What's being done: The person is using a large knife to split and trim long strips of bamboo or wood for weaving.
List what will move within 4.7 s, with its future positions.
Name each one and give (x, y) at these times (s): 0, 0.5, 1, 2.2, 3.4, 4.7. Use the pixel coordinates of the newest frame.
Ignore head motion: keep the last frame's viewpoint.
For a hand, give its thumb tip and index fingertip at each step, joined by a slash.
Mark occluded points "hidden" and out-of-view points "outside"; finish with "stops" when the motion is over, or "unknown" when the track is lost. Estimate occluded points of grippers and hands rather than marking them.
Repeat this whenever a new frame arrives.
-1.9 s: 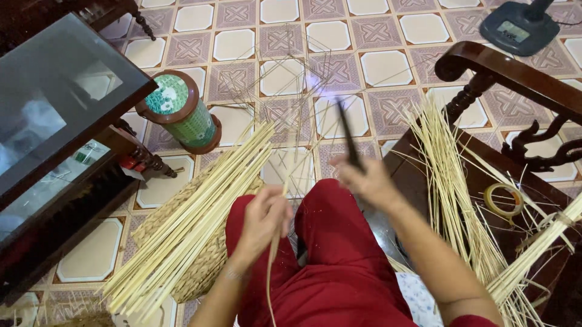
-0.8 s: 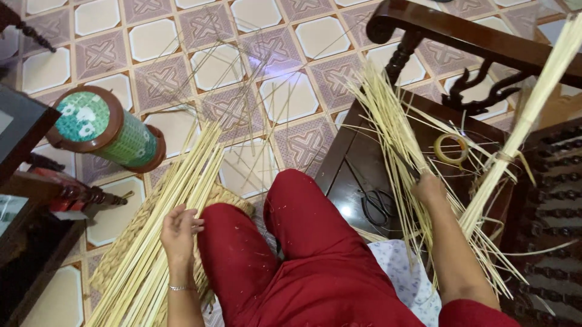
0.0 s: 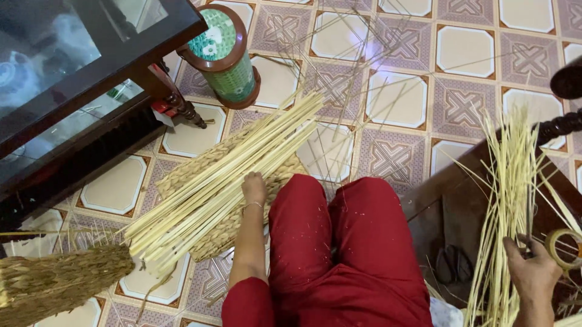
large dark knife: (529, 223) (415, 184) (400, 202) outside outside outside
long bamboo strip: hidden hidden (270, 187) (319, 316) outside outside
left hand: (266, 181)/(260, 178) (261, 182)/(259, 180) (265, 194)/(266, 191) (364, 317)/(373, 304) outside outside
right hand: (507, 243)/(520, 244) (405, 206)/(412, 190) (409, 200)/(388, 184) outside/(383, 307) outside outside/(404, 326)

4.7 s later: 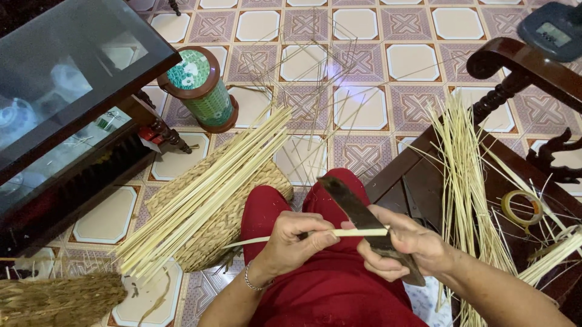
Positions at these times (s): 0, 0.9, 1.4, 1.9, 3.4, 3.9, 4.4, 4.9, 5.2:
large dark knife: (369, 228) (318, 157) (245, 129) (213, 138) (245, 139) (287, 159) (352, 99) (454, 102) (551, 104)
long bamboo strip: (305, 236) (292, 171) (211, 158) (176, 172) (230, 158) (280, 167) (304, 175) (297, 239) (308, 238)
left hand: (333, 238)/(337, 235) (294, 171)/(281, 144) (222, 91)/(208, 90) (177, 103)/(164, 109) (261, 216)/(257, 222) (275, 183)/(273, 185) (289, 199)/(286, 200) (265, 258)/(267, 246) (275, 252)/(275, 252)
right hand: (399, 231)/(346, 224) (333, 152)/(309, 158) (240, 141)/(229, 125) (209, 152)/(204, 134) (252, 157)/(247, 120) (297, 169)/(302, 146) (362, 112)/(377, 105) (537, 82)/(548, 72) (581, 107)/(530, 110)

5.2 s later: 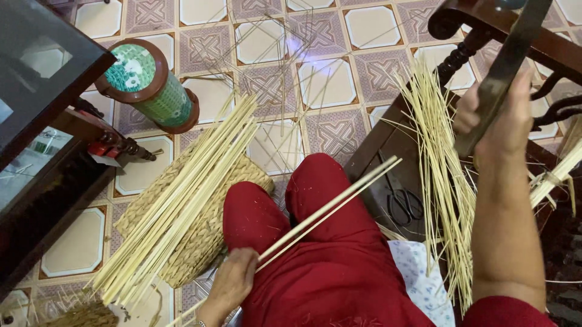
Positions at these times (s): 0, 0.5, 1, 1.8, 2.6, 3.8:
large dark knife: (502, 73) (399, 125) (307, 190) (299, 208) (298, 213) (312, 207)
long bamboo strip: (286, 238) (265, 194) (230, 221) (206, 245) (208, 252) (219, 239)
left hand: (255, 259)/(255, 258) (201, 247)/(206, 242) (255, 212)/(256, 199) (270, 215)/(271, 210) (272, 220)/(274, 217) (263, 230)/(263, 231)
right hand: (530, 72)/(483, 81) (410, 123)/(397, 136) (323, 190)/(294, 183) (318, 203)/(278, 200) (317, 212)/(277, 211) (325, 209)/(280, 219)

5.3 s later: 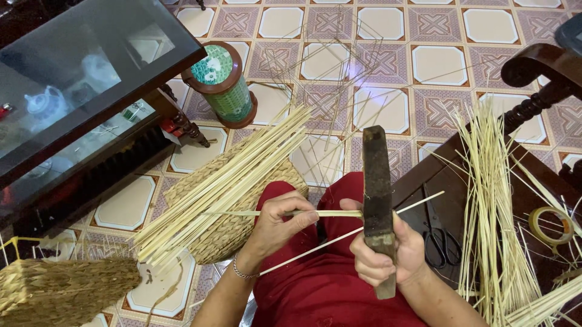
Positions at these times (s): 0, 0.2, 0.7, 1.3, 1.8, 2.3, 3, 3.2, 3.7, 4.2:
large dark knife: (378, 211) (378, 211) (390, 212) (359, 220) (349, 216) (337, 199) (316, 178) (326, 167) (340, 164) (343, 163)
long bamboo strip: (277, 213) (278, 213) (281, 214) (277, 219) (268, 223) (267, 219) (271, 199) (264, 193) (243, 183) (212, 194)
left hand: (316, 217)/(317, 215) (315, 217)/(317, 216) (319, 216)/(321, 215) (326, 220)/(324, 220) (328, 221)/(326, 223) (324, 200)/(322, 202) (315, 169)/(307, 164) (271, 171)/(276, 167) (183, 184)/(189, 183) (127, 215)/(134, 212)
right hand: (394, 210)/(344, 203) (397, 219)/(343, 205) (411, 219)/(353, 204) (377, 221)/(329, 209) (368, 217)/(327, 212) (348, 201)/(330, 203) (324, 171)/(312, 176) (332, 158)/(318, 167) (344, 153)/(337, 165) (346, 153)/(342, 163)

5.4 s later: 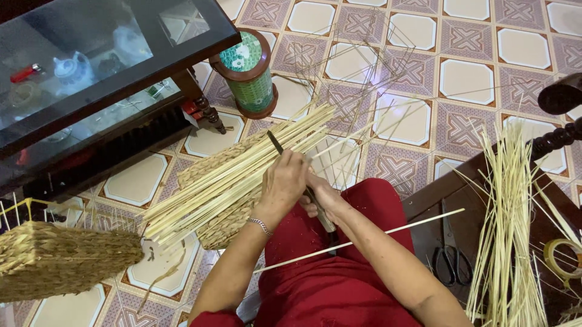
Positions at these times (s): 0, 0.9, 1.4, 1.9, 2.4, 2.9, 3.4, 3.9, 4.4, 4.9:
large dark knife: (309, 193) (313, 165) (283, 135) (303, 155) (335, 157) (365, 127) (434, 90) (468, 135) (448, 185) outside
long bamboo strip: (268, 183) (191, 189) (178, 185) (319, 154) (330, 174) (331, 180) (328, 205) (327, 198) (360, 199) (320, 181)
left hand: (304, 163)/(306, 158) (212, 178)/(226, 179) (205, 164)/(220, 156) (305, 181)/(290, 164) (325, 181)/(327, 177) (329, 185)/(331, 182) (318, 216)/(319, 212) (320, 207)/(319, 203) (344, 204)/(347, 202) (286, 159)/(284, 159)
right hand: (306, 172)/(300, 188) (317, 157)/(316, 173) (292, 148)/(288, 132) (311, 169)/(312, 139) (345, 174)/(357, 137) (365, 151)/(371, 128) (434, 110)/(461, 81) (440, 151)/(436, 147) (414, 188)/(411, 188) (569, 240)/(557, 235)

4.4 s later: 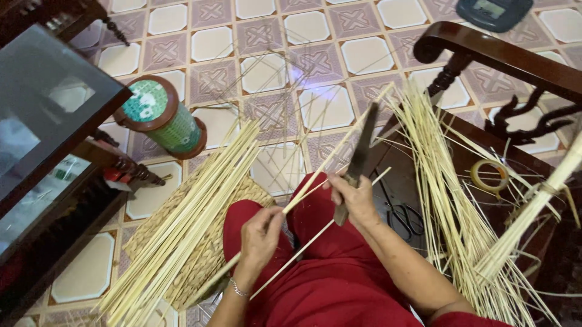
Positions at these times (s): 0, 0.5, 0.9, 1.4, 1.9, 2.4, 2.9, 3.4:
large dark knife: (357, 163) (497, 183) (482, 222) (389, 178) (345, 189) (334, 211) (324, 220) (325, 230)
long bamboo strip: (291, 205) (252, 202) (223, 200) (105, 223) (144, 229) (153, 239) (205, 233) (227, 241)
left hand: (279, 215)/(283, 212) (208, 195)/(208, 196) (213, 216)/(207, 211) (153, 204)/(148, 208) (138, 225)/(138, 229) (170, 230)/(170, 234) (243, 231)/(243, 234) (293, 230)/(291, 229)
right hand: (332, 177)/(330, 178) (468, 171)/(459, 170) (477, 208)/(467, 206) (409, 174)/(388, 160) (358, 187)/(331, 175) (346, 210)/(318, 199) (339, 216)/(311, 211) (344, 226)/(304, 219)

